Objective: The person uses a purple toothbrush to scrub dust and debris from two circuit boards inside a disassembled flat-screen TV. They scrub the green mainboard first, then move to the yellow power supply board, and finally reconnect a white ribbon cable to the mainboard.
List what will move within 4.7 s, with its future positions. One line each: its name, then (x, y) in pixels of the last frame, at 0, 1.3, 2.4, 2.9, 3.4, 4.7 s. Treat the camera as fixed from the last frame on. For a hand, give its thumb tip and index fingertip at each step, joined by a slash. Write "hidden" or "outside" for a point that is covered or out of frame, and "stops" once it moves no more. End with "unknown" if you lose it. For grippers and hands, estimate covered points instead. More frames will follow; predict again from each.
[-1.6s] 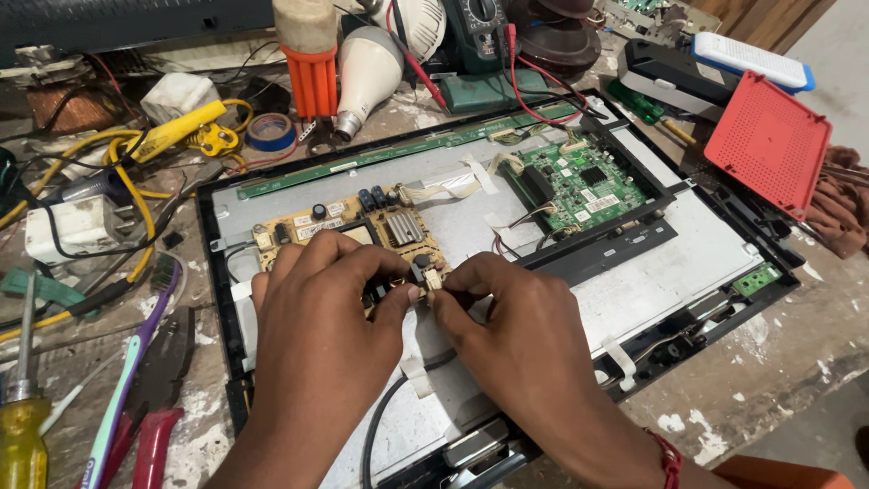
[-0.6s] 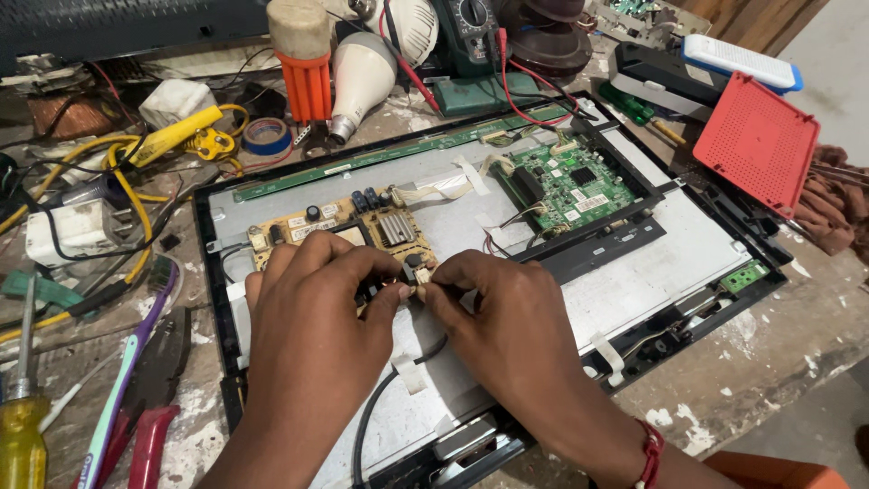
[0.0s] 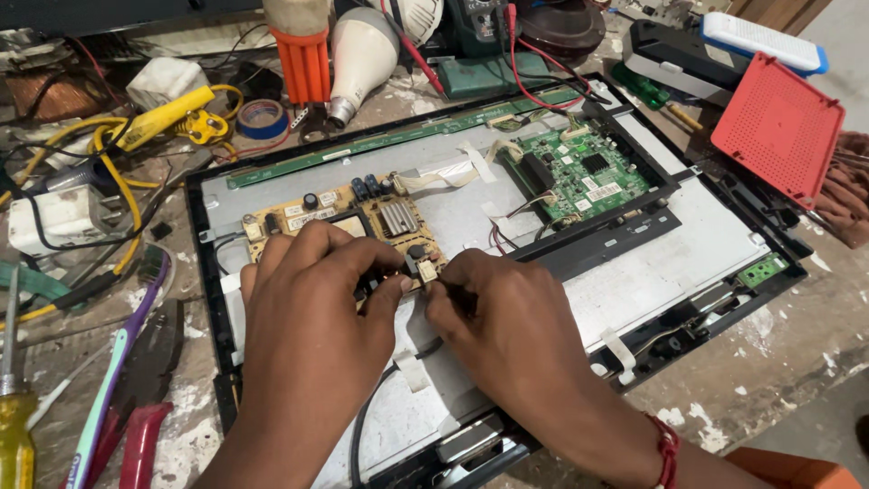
black power cable with white connector: (394, 369) (435, 344) (436, 340) stops
left hand: (398, 288)/(394, 268) (415, 293)/(398, 256) (406, 297)/(382, 255) (402, 297)/(381, 256) (400, 299)/(379, 258) (502, 265)/(498, 249)
right hand: (434, 295)/(451, 296) (442, 290)/(424, 262) (449, 288)/(451, 255) (474, 286)/(415, 249) (483, 284)/(423, 257) (628, 223)/(613, 201)

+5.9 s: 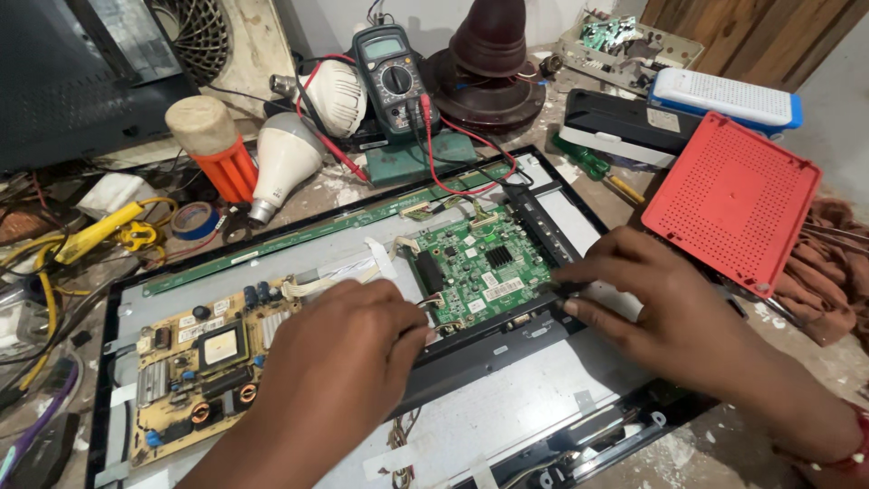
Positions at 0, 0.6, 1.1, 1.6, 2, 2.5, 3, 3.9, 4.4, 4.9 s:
white ribbon cable: (333, 278) (333, 278) (333, 278) (333, 278) (369, 263) (405, 247) stops
left hand: (413, 342)/(416, 332) (422, 313)/(423, 303) (426, 316)/(425, 305) (423, 316)/(421, 307) (419, 311)/(413, 301) (401, 255)/(396, 242) (384, 256)/(397, 247) (396, 259)/(404, 249) (390, 260)/(400, 249) (388, 258)/(401, 245)
right hand: (568, 314)/(556, 274) (489, 278)/(471, 256) (485, 281)/(442, 274) (483, 285)/(441, 276) (484, 287)/(441, 276) (487, 295)/(437, 282) (484, 298)/(439, 284) (481, 304)/(439, 288) (483, 301)/(438, 285) (493, 304)/(438, 282)

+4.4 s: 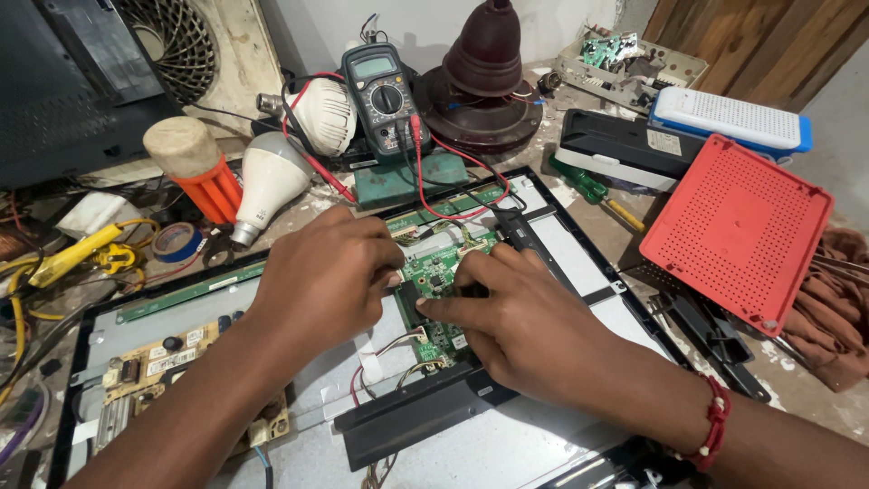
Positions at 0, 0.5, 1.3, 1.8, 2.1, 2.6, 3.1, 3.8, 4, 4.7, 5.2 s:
white ribbon cable: (395, 277) (392, 275) (355, 296) (329, 312) stops
left hand: (378, 284)/(389, 272) (376, 282)/(391, 267) (407, 248)/(406, 239) (349, 222)/(350, 211) (334, 252)/(330, 238) (373, 251)/(362, 238) (371, 248)/(361, 241) (417, 221)/(418, 222) (423, 215)/(430, 212) (434, 225)/(440, 213) (428, 223)/(447, 198)
right hand: (473, 330)/(425, 313) (484, 333)/(426, 309) (526, 246)/(505, 224) (530, 245)/(509, 223) (529, 249)/(511, 225) (527, 251)/(519, 231) (524, 262)/(507, 230) (568, 223)/(555, 202) (581, 216)/(568, 194) (576, 221)/(560, 204) (563, 221)/(557, 206)

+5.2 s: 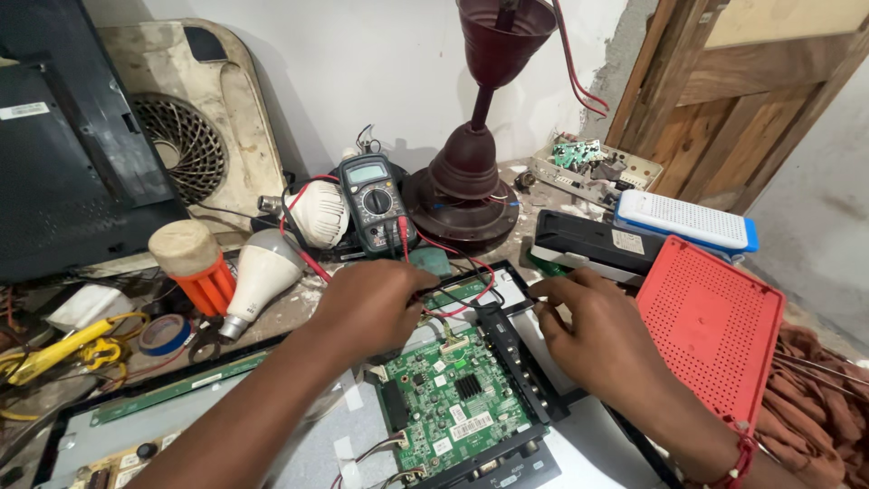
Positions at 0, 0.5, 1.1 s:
left hand: (414, 310)/(433, 285) (248, 314)/(251, 303) (221, 370)/(228, 353)
right hand: (543, 310)/(537, 294) (532, 314)/(524, 293) (520, 321)/(510, 303)

